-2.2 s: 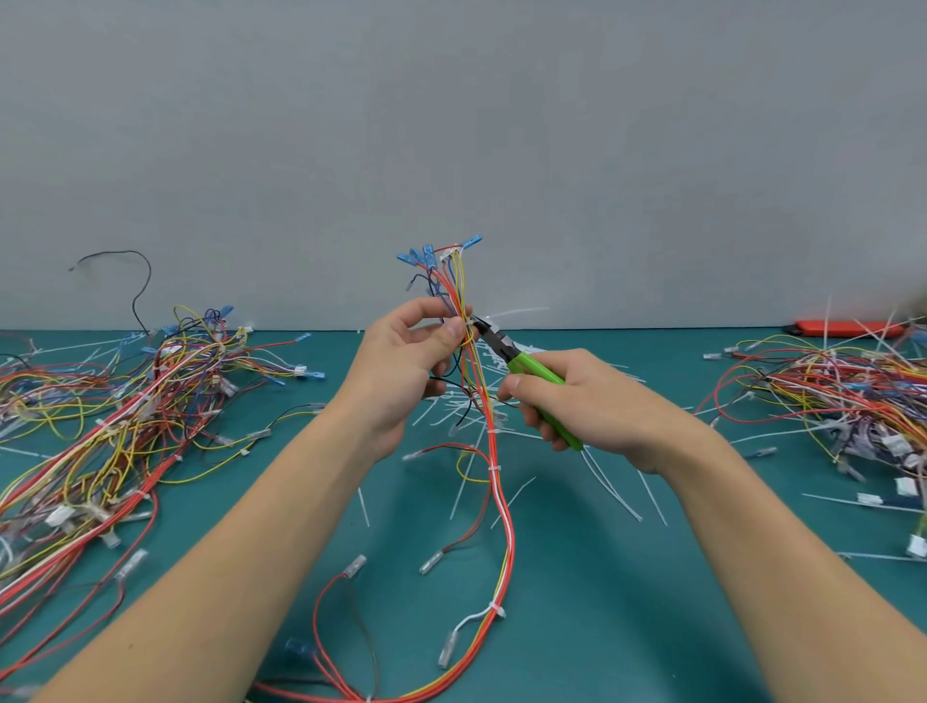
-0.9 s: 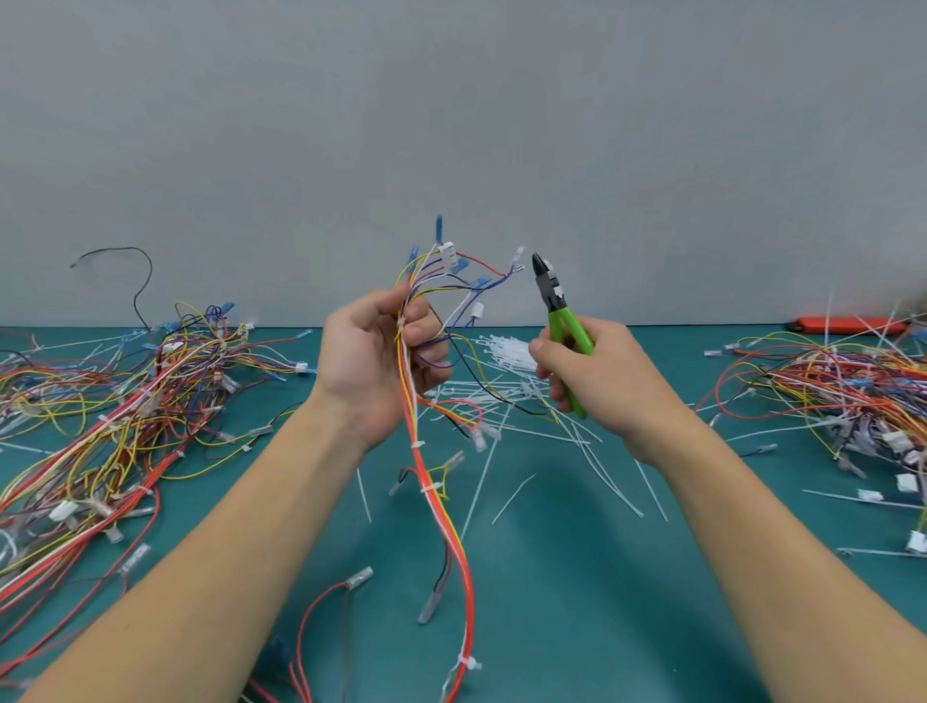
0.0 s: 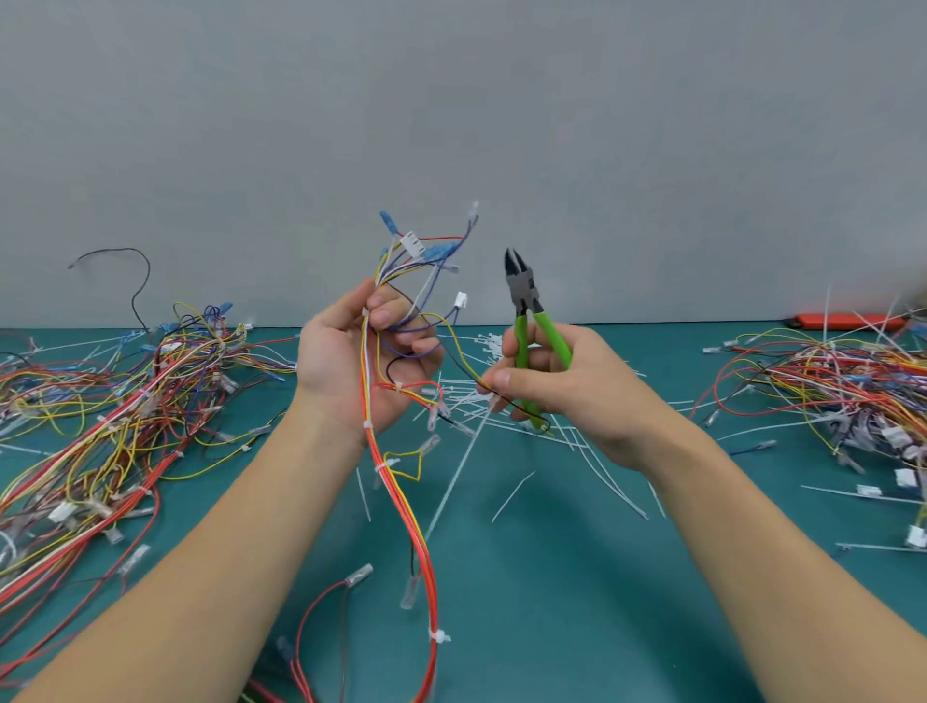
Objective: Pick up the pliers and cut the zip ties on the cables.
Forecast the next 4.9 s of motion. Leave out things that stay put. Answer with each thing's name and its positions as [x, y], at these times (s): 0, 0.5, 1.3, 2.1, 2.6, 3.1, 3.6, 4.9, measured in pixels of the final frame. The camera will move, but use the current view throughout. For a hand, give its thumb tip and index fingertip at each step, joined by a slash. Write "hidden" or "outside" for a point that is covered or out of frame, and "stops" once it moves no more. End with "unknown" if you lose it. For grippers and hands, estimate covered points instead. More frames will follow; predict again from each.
green-handled cutting pliers: [532, 322] [563, 307] [572, 321] [547, 341] [576, 305] [544, 341] [522, 374] [544, 347]
multicolored cable bundle: [385, 471] [389, 465] [469, 483] [501, 465] [484, 458] stops
left hand: [384, 289]/[376, 312] [399, 323]/[389, 342] [513, 339]/[498, 334] [487, 346]/[496, 352] [460, 327]/[464, 329] [460, 333]/[469, 327] [464, 333]/[472, 332] [464, 342]/[472, 338]
right hand: [493, 378]/[506, 357] [531, 354]/[526, 339] [518, 347]/[525, 332] [494, 353]/[491, 363] [529, 325]/[530, 323] [518, 370]/[522, 379] [494, 392]/[506, 406] [513, 353]/[529, 384]

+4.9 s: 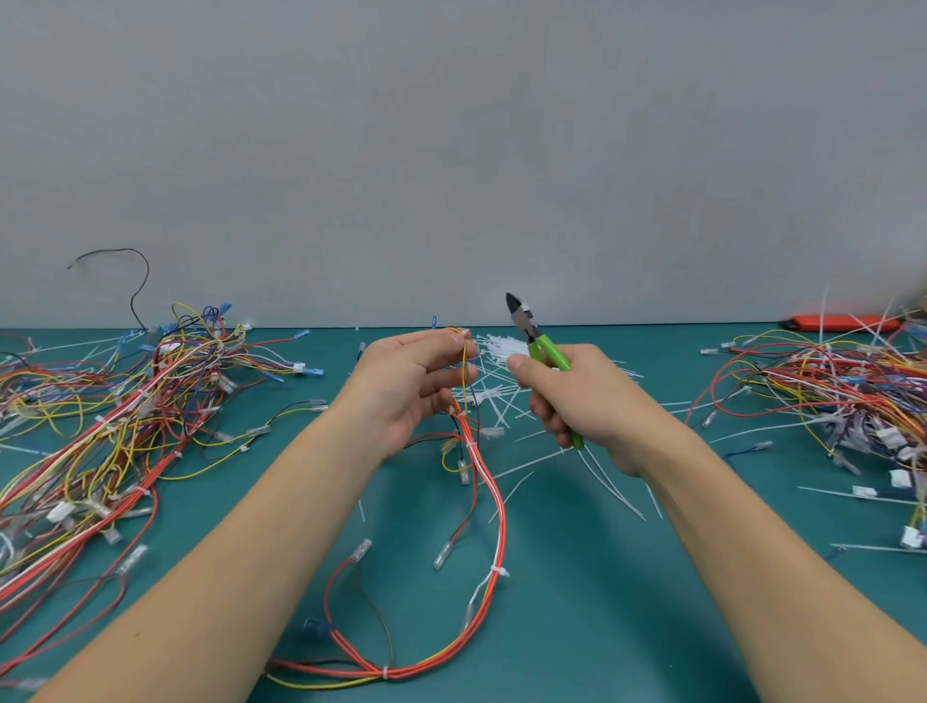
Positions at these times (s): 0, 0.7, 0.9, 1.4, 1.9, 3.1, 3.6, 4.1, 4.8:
green-handled cutting pliers: [542, 348] [505, 361] [509, 362] [507, 367] [559, 354] [599, 473] [608, 476] [591, 375] [586, 298]
multicolored cable bundle: [478, 458] [472, 459] [469, 456] [481, 465] [479, 412] [453, 364] [511, 330] [504, 327] [555, 340]
left hand: [462, 342]/[470, 339] [456, 340]/[464, 365] [413, 354]/[413, 374] [449, 373]/[446, 395] [431, 298]/[430, 295] [356, 229]/[364, 234] [372, 222]/[405, 249] [377, 224]/[409, 235] [478, 237]/[498, 238]
right hand: [511, 354]/[527, 385] [466, 423]/[480, 395] [477, 413]/[485, 398] [494, 394]/[488, 407] [543, 376]/[539, 387] [561, 484]/[580, 478] [565, 485]/[594, 480] [565, 364]/[568, 386] [538, 278]/[539, 267]

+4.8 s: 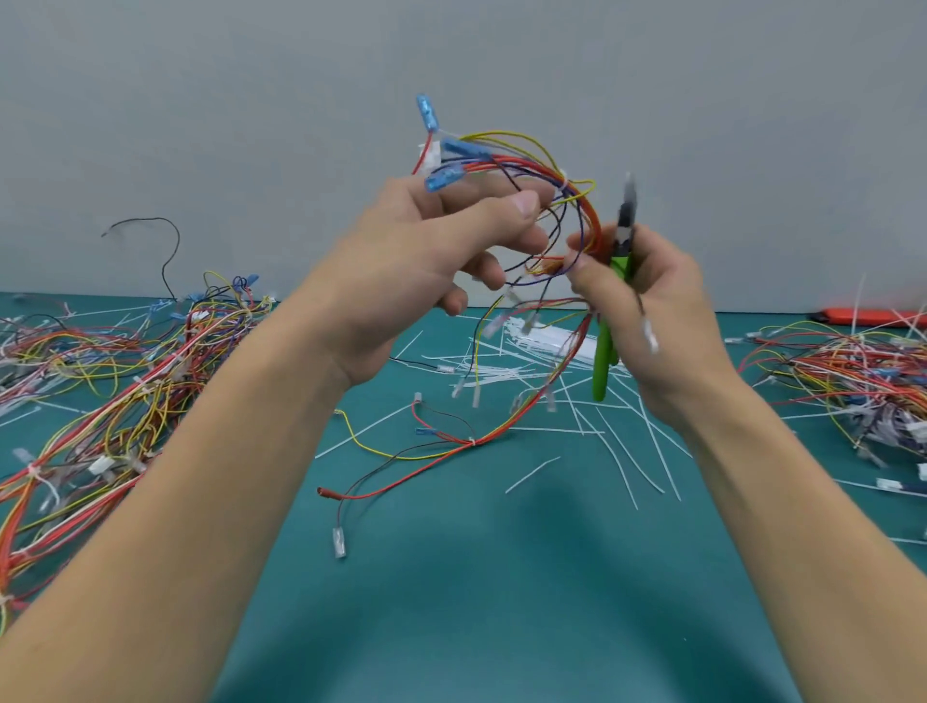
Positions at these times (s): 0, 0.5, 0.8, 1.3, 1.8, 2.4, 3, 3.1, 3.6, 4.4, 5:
green-handled cutting pliers: [618, 275] [632, 279] [633, 281] [633, 293] [644, 300] [634, 305] [602, 335] [588, 342] [608, 339] [691, 441] [677, 459]
multicolored cable bundle: [585, 316] [586, 320] [570, 331] [563, 343] [577, 349] [573, 359] [579, 400] [575, 396] [572, 371] [579, 354] [565, 359]
left hand: [515, 207]/[534, 210] [507, 237]/[529, 208] [473, 275]/[514, 265] [522, 336]/[532, 307] [499, 320]/[521, 308] [488, 302]/[515, 305] [512, 277]/[525, 344] [519, 276]/[538, 339] [520, 283]/[534, 260] [519, 287]/[510, 271] [492, 284]/[492, 270]
right hand: [570, 254]/[571, 242] [590, 250]/[585, 243] [594, 258]/[596, 256] [599, 273]/[602, 273] [614, 286]/[608, 279] [601, 291]/[589, 287] [551, 329]/[530, 316] [539, 339]/[519, 327] [561, 341]/[527, 331] [626, 439]/[659, 440] [629, 461]/[671, 464]

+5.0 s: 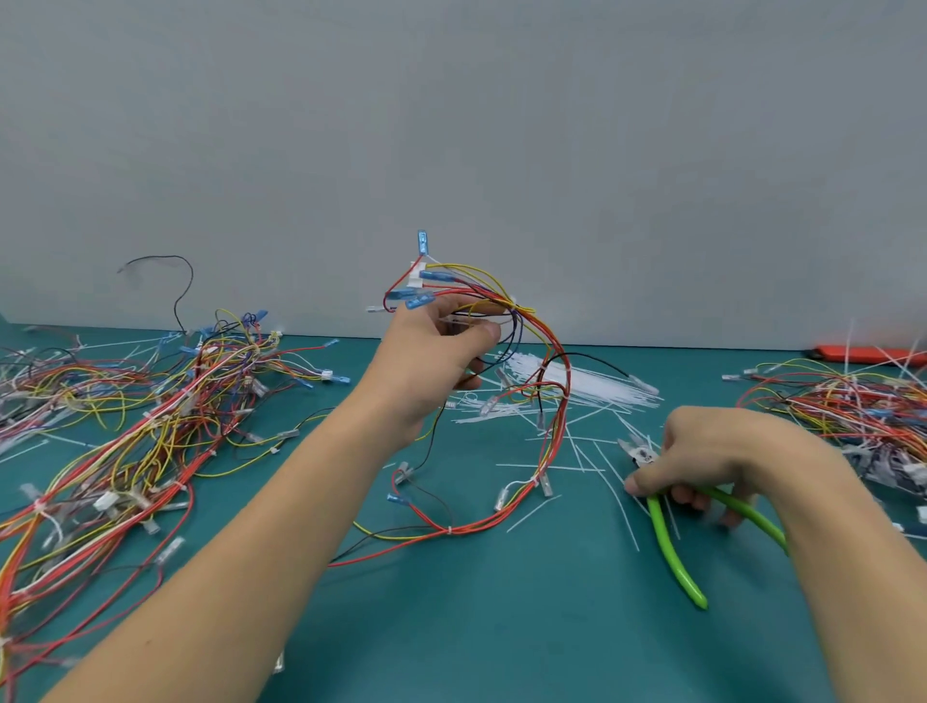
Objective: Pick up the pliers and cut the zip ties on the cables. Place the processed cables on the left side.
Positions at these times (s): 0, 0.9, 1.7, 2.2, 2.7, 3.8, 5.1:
multicolored cable bundle: [565, 399] [571, 396] [387, 270] [388, 244] [396, 248] [485, 370] [147, 360]
left hand: [493, 325]/[494, 312] [488, 283]/[496, 279] unknown
right hand: [630, 500]/[672, 504] [525, 415]/[525, 394] [528, 418]/[542, 452] [600, 305]/[572, 305] [578, 338]/[545, 337] [608, 403]/[613, 423] unknown

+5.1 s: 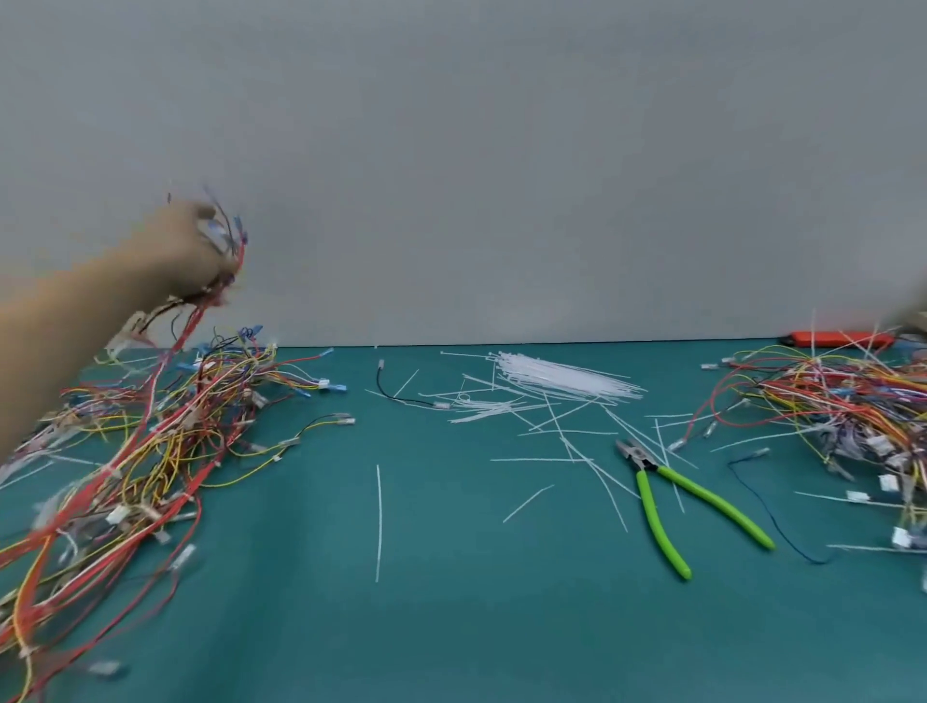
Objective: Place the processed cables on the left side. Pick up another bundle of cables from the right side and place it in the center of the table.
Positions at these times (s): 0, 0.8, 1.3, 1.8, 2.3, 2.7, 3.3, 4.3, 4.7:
multicolored cable bundle: [156, 377] [213, 412] hidden hidden hidden hidden hidden hidden hidden
multicolored cable bundle: hidden hidden [886, 404] outside [904, 415] [862, 390] outside [832, 424] [799, 466]

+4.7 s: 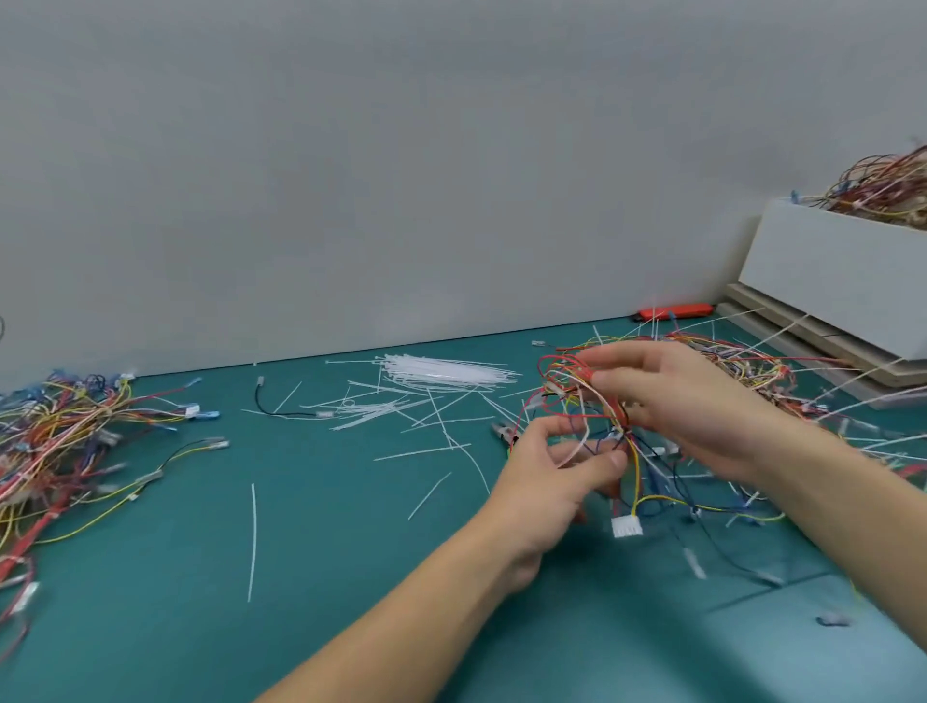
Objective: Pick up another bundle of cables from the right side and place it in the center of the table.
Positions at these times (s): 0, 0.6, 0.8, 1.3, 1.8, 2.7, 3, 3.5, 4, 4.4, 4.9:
multicolored cable bundle: [616, 420] [583, 418] [580, 416] [586, 423] [568, 422] [566, 386] [544, 380] [586, 382] [553, 356] [539, 383] [555, 428]
left hand: [621, 453]/[588, 429] [585, 442]/[556, 417] [580, 437]/[565, 420] [544, 444]/[550, 433] [584, 440]/[579, 440] [557, 452]/[568, 456] [560, 408]/[515, 456] [598, 382]/[561, 399] [533, 352]/[537, 396] [511, 383]/[522, 421] [554, 369]/[531, 415]
right hand: [591, 381]/[573, 367] [616, 481]/[596, 433] [602, 481]/[566, 433] [610, 450]/[621, 444] [633, 449]/[599, 432] [628, 369]/[615, 371] [601, 386]/[588, 376] [586, 395]/[580, 377] [623, 371]/[614, 343] [637, 372]/[624, 328] [612, 418]/[597, 389]

